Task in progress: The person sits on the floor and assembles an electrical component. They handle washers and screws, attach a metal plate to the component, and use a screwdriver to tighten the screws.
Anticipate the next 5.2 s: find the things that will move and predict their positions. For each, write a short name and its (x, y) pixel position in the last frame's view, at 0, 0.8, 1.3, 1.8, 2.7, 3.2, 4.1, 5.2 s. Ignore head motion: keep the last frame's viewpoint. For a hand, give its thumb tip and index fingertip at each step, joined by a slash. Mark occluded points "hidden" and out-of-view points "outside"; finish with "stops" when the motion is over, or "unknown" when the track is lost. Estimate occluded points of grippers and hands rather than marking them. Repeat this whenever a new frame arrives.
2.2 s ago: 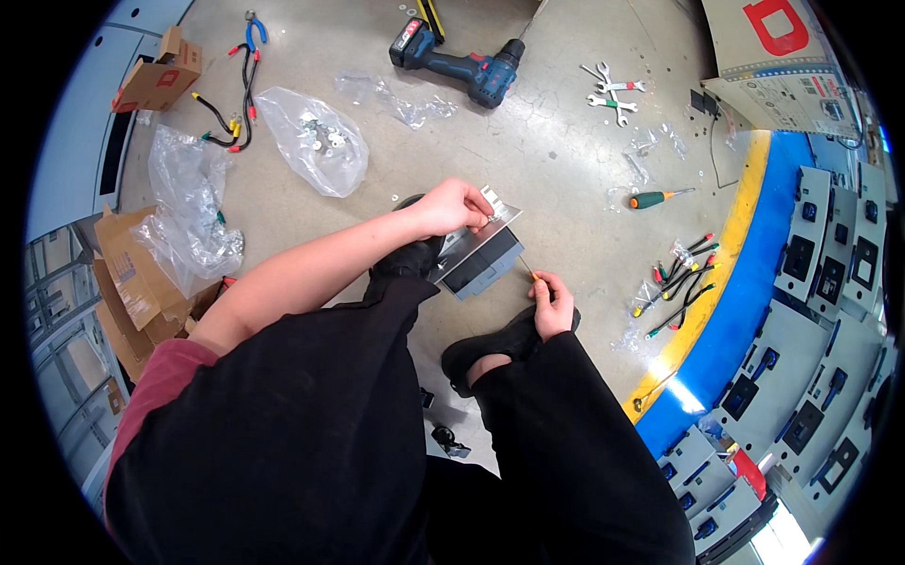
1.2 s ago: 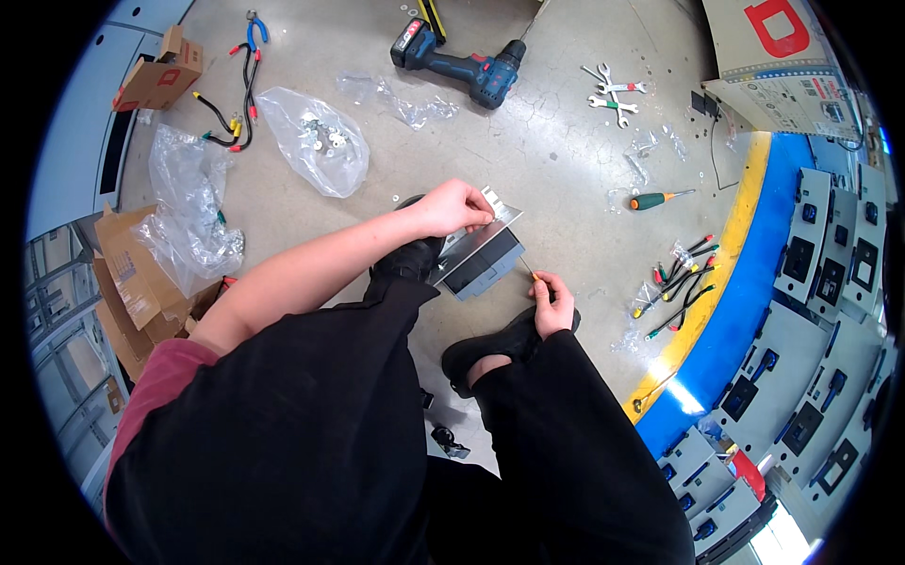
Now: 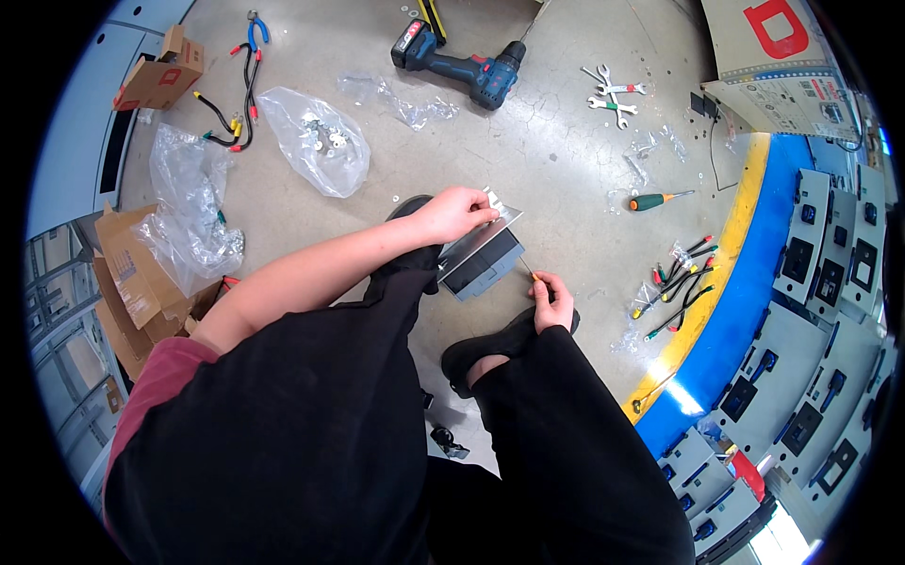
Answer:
left hand: (495, 216)/(484, 222) (487, 220)/(490, 220) (490, 215)/(492, 219) (491, 214)/(494, 221) (490, 222)/(495, 219) (490, 221)/(490, 222) (492, 219)/(491, 220) (490, 219)/(494, 201)

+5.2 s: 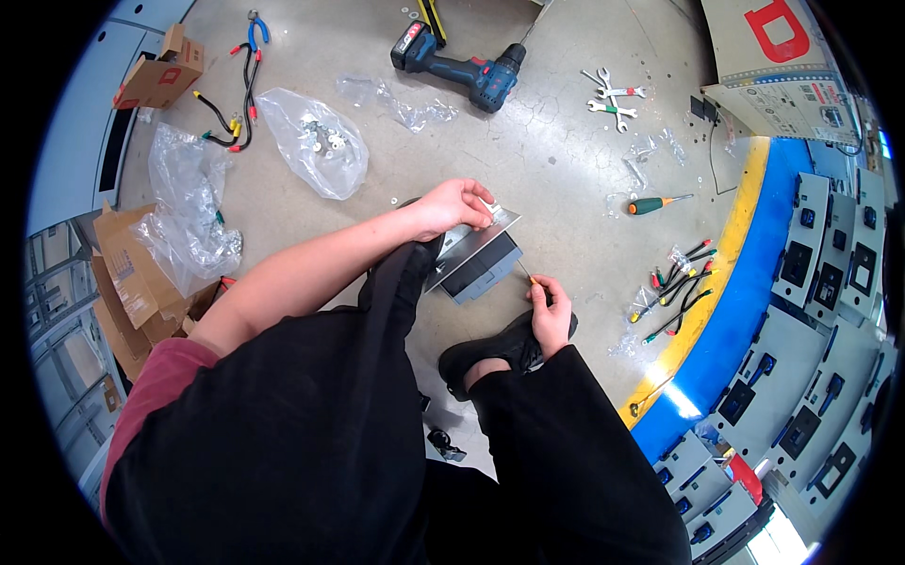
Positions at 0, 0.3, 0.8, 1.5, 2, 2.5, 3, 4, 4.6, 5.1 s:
left hand: (488, 222)/(492, 204) (488, 221)/(494, 204) (487, 225)/(495, 208) (488, 217)/(493, 208) (494, 215)/(481, 221) stops
right hand: (535, 285)/(532, 278) (535, 285)/(532, 278) (535, 284)/(532, 278) (533, 286)/(531, 278) (533, 285)/(531, 278) (543, 280)/(529, 282) (536, 286)/(536, 279) (549, 283)/(545, 279) (555, 285)/(549, 283) (563, 285)/(556, 280)

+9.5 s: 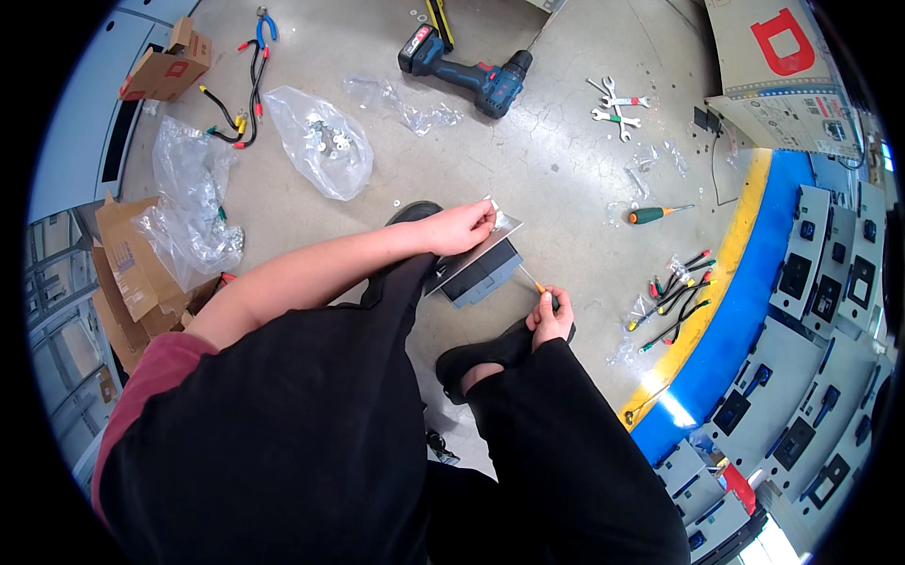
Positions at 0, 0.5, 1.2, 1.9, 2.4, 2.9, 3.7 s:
grey electrical component with metal mounting plate: (479, 264) (479, 264) (479, 264) (482, 260) (515, 284) (521, 290) (506, 277)
green and orange screwdriver: (540, 288) (541, 289) (543, 287) (558, 291) hidden hidden hidden
left hand: (490, 228)/(489, 226) (493, 226)/(486, 230) (494, 228)/(494, 227) (483, 266)/(483, 231) (484, 249)/(484, 243) (490, 231)/(502, 240) (479, 285)/(481, 283)
right hand: (545, 291)/(543, 290) (545, 290)/(542, 289) (547, 287)/(545, 287) (493, 265)/(507, 247) (558, 293)/(532, 261) (563, 294)/(537, 267) (533, 267)/(525, 248)

